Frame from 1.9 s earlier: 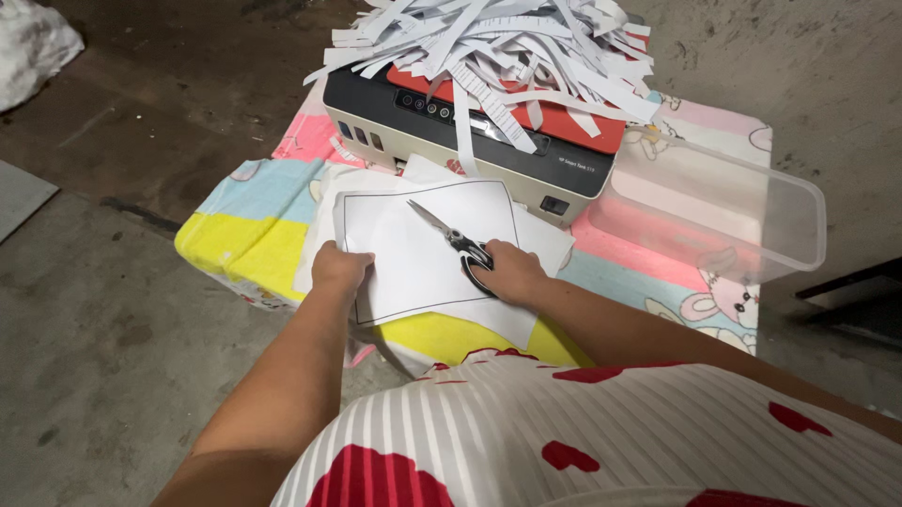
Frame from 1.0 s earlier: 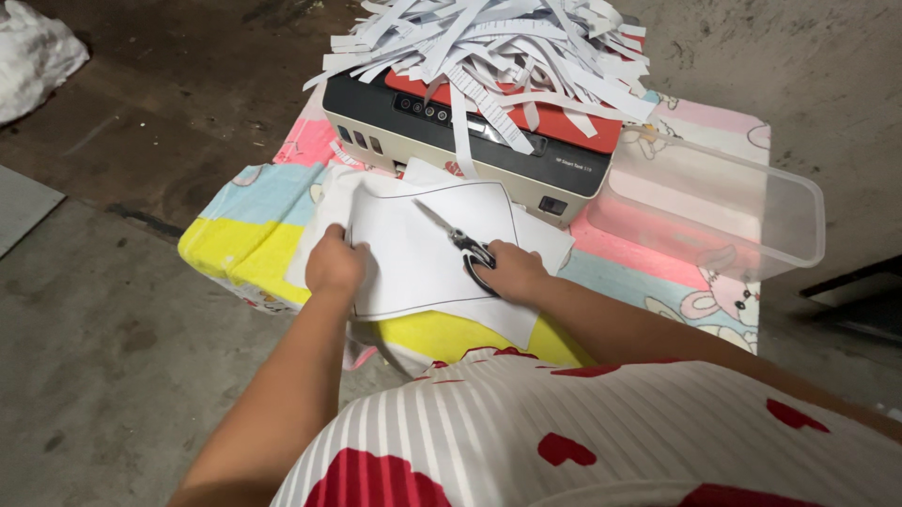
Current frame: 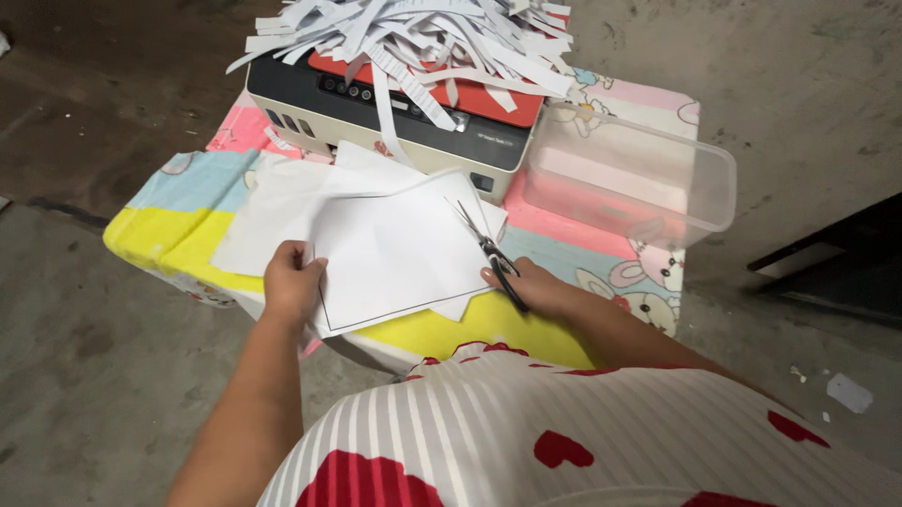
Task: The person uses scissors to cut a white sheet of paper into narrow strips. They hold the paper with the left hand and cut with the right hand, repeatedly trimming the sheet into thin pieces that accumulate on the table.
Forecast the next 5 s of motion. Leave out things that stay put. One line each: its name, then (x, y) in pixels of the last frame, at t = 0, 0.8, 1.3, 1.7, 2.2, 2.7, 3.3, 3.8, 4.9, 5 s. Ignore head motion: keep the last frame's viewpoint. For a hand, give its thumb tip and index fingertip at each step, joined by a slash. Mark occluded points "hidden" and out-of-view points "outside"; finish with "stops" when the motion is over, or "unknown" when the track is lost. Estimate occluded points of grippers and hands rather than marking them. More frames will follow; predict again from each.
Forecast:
black-handled scissors: (489, 248) (523, 274) (505, 270) (490, 256) (488, 258) (483, 256) (493, 255) (499, 246) (483, 257) (480, 265)
white paper sheet with black border: (402, 253) (361, 219) (327, 202) (345, 214) (351, 211) (344, 218) (378, 229) (398, 247) (355, 220) (349, 218)
left hand: (322, 260)/(309, 251) (287, 254)/(279, 250) (249, 249)/(235, 244) (258, 254)/(251, 251) (269, 246)/(264, 241) (257, 248)/(254, 244) (291, 245)/(287, 239) (313, 251)/(311, 245) (270, 246)/(264, 241) (266, 246)/(261, 243)
right hand: (484, 273)/(509, 280) (529, 288)/(534, 318) (517, 282)/(519, 315) (502, 263)/(502, 297) (507, 262)/(504, 301) (498, 261)/(502, 300) (503, 253)/(502, 295) (504, 250)/(502, 285) (497, 259)/(491, 301) (494, 266)/(490, 306)

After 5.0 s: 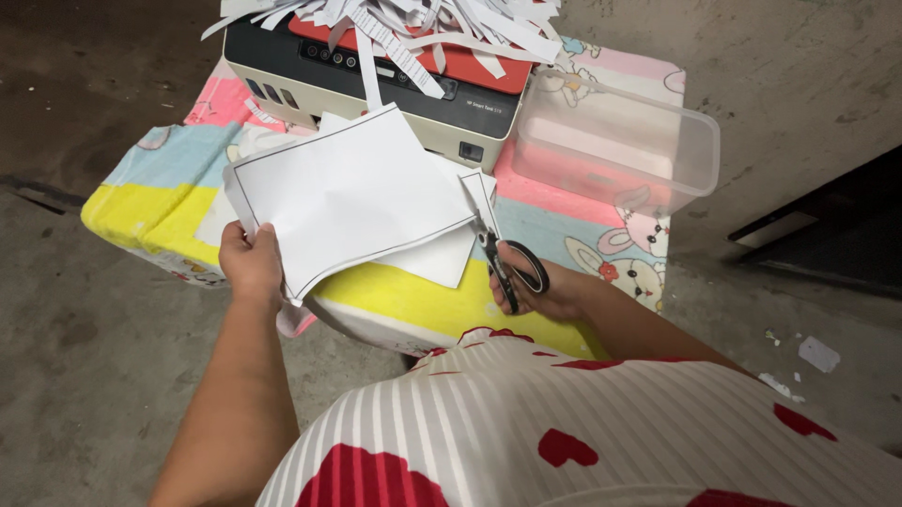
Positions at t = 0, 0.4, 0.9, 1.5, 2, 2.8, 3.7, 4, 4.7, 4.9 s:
white paper sheet with black border: (351, 197) (349, 196) (363, 207) (380, 224) (397, 235) (393, 237) (344, 208) (369, 219) (401, 232) (402, 232)
left hand: (268, 227)/(262, 224) (269, 226)/(263, 222) (283, 228)/(279, 225) (296, 236)/(291, 234) (313, 241)/(309, 237) (315, 243)/(310, 236) (281, 227)/(274, 225) (300, 235)/(294, 232) (329, 235)/(324, 231) (331, 236)/(328, 231)
right hand: (504, 244)/(498, 285) (502, 248)/(503, 287) (501, 245)/(505, 282) (494, 244)/(502, 281) (496, 240)/(494, 271) (490, 233)/(498, 271) (484, 248)/(496, 287) (488, 240)/(493, 280) (492, 234)/(486, 266) (488, 233)/(486, 267)

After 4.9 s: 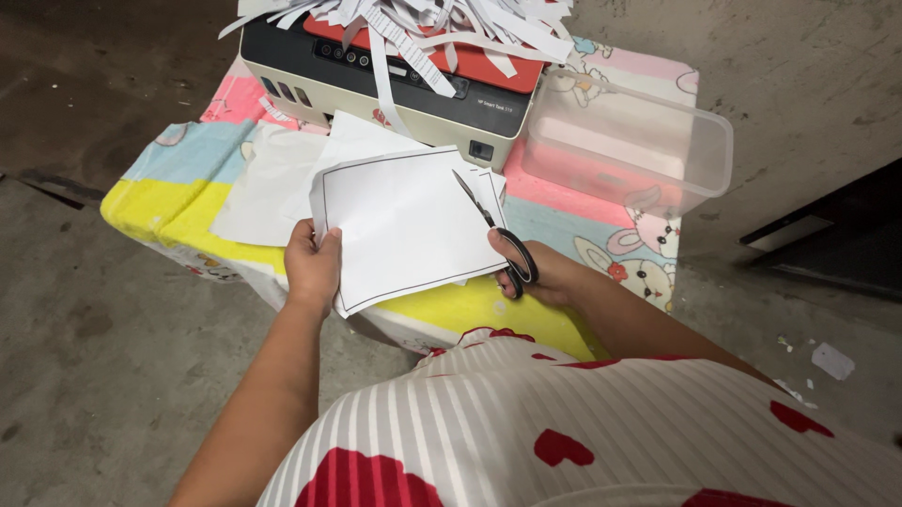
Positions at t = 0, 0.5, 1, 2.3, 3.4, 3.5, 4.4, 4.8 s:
black-handled scissors: (495, 228) (496, 221) (480, 244) (488, 235) (499, 223) (496, 223) (473, 236) (476, 240)
white paper sheet with black border: (407, 228) (424, 247) (328, 198) (393, 222) (432, 244) (428, 245) (356, 197) (370, 208)
left hand: (337, 231)/(334, 227) (355, 242)/(352, 238) (261, 223)/(253, 225) (328, 231)/(324, 227) (369, 242)/(367, 237) (366, 244)/(362, 239) (298, 215)/(292, 217) (310, 220)/(303, 220)
right hand: (492, 230)/(490, 264) (496, 227)/(481, 254) (493, 248)/(495, 282) (488, 239)/(496, 277) (501, 226)/(484, 254) (494, 227)/(498, 266) (486, 245)/(494, 280) (489, 247)/(493, 281)

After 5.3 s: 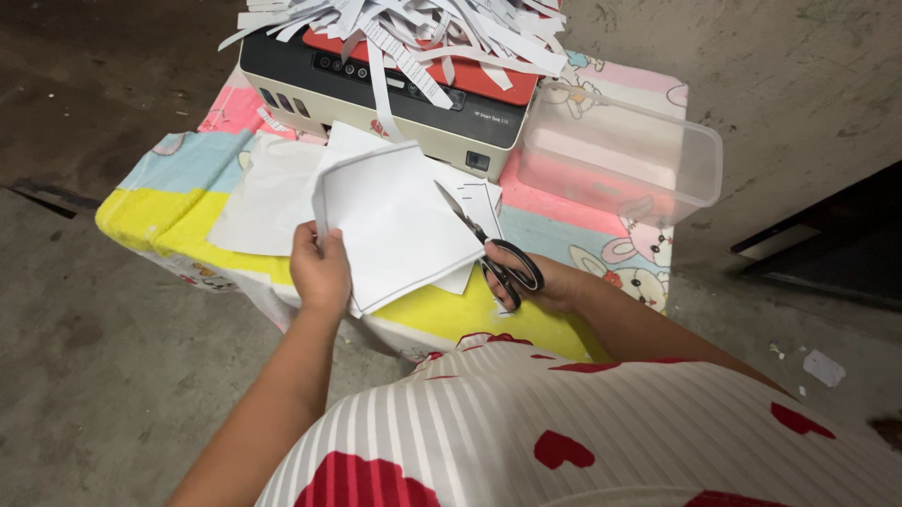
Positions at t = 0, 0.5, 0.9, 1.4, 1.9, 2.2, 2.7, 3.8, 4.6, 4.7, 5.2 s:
black-handled scissors: (482, 237) (490, 230) (495, 225) (488, 232) (482, 232) (487, 221) (478, 252) (476, 240) (479, 232) (480, 228) (484, 218)
white paper sheet with black border: (395, 225) (421, 235) (437, 246) (410, 236) (403, 236) (423, 256) (368, 213) (384, 216) (416, 234) (424, 237) (440, 250)
left hand: (334, 232)/(328, 229) (362, 237)/(357, 234) (380, 242)/(377, 238) (350, 240)/(344, 238) (354, 240)/(353, 236) (378, 249)/(378, 245) (321, 223)/(315, 223) (332, 224)/(325, 225) (361, 235)/(355, 236) (370, 236)/(364, 237) (389, 245)/(383, 242)
right hand: (489, 244)/(495, 282) (496, 237)/(493, 263) (493, 227)/(494, 259) (499, 235)/(499, 270) (496, 232)/(491, 273) (499, 223)/(496, 264) (496, 259)/(497, 290) (487, 245)/(493, 284) (485, 237)/(490, 270) (487, 231)/(487, 263) (489, 221)/(478, 251)

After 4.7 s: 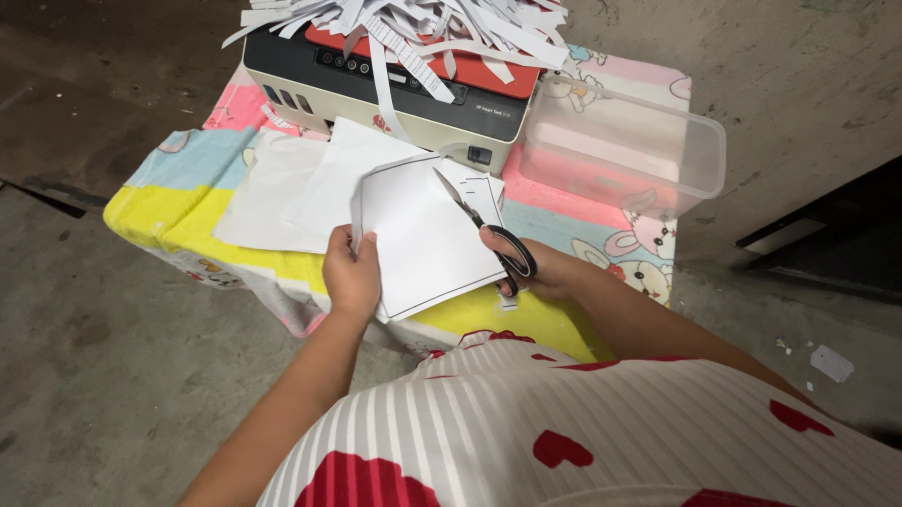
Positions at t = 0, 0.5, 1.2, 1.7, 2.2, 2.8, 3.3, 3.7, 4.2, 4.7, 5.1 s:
black-handled scissors: (481, 225) (484, 216) (465, 238) (464, 233) (467, 232) (467, 233) (479, 228) (478, 222) (481, 214) (470, 249) (469, 242)
white paper sheet with black border: (424, 235) (440, 248) (332, 193) (347, 197) (374, 209) (389, 220) (410, 223) (426, 242) (438, 253) (326, 189) (329, 184)
left hand: (370, 234)/(364, 235) (389, 243)/(384, 239) (286, 209)/(279, 214) (303, 212)/(295, 218) (326, 217)/(319, 221) (343, 223)/(338, 228) (366, 220)/(359, 224) (391, 231)/(384, 233) (403, 242)/(395, 244) (287, 201)/(285, 213) (290, 199)/(284, 207)
right hand: (487, 229)/(487, 261) (490, 219)/(479, 249) (480, 246)/(483, 278) (476, 243)/(495, 279) (477, 238)/(491, 277) (479, 243)/(493, 281) (488, 239)/(504, 274) (487, 226)/(496, 265) (487, 223)/(498, 262) (479, 265)/(481, 295) (478, 260)/(483, 291)

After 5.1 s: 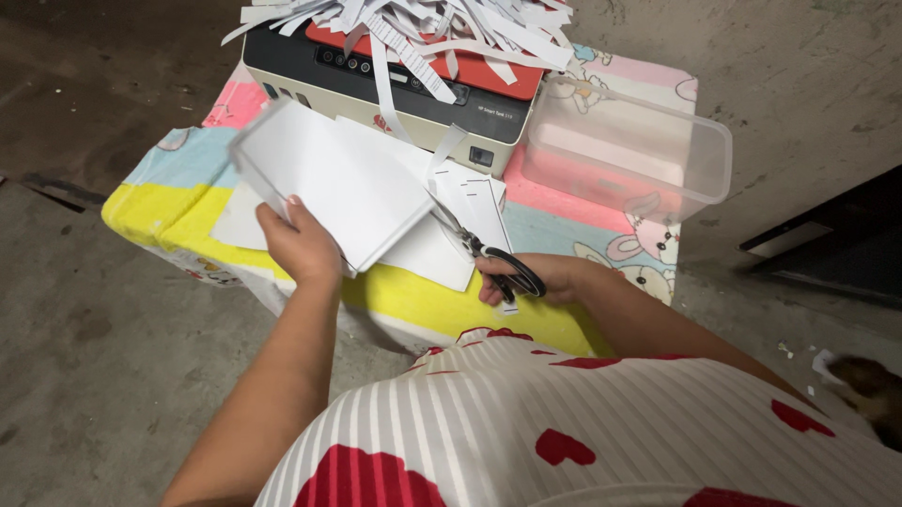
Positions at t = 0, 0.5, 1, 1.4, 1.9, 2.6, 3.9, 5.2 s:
black-handled scissors: (471, 242) (468, 236) (467, 233) (468, 235) (472, 231) (476, 215) (457, 245) (450, 209)
white paper sheet with black border: (331, 183) (357, 198) (386, 208) (393, 216) (406, 225) (447, 251) (356, 196) (384, 201)
left hand: (292, 198)/(286, 206) (312, 209)/(304, 215) (345, 219)/(339, 222) (346, 220)/(340, 223) (366, 228)/(351, 228) (412, 244)/(397, 235) (334, 204)/(313, 209) (360, 206)/(353, 218)
right hand: (480, 260)/(484, 291) (478, 252)/(501, 280) (470, 246)/(488, 276) (472, 249)/(492, 280) (473, 246)/(498, 274) (477, 224)/(471, 252) (467, 254)/(478, 284) (457, 216)/(472, 247)

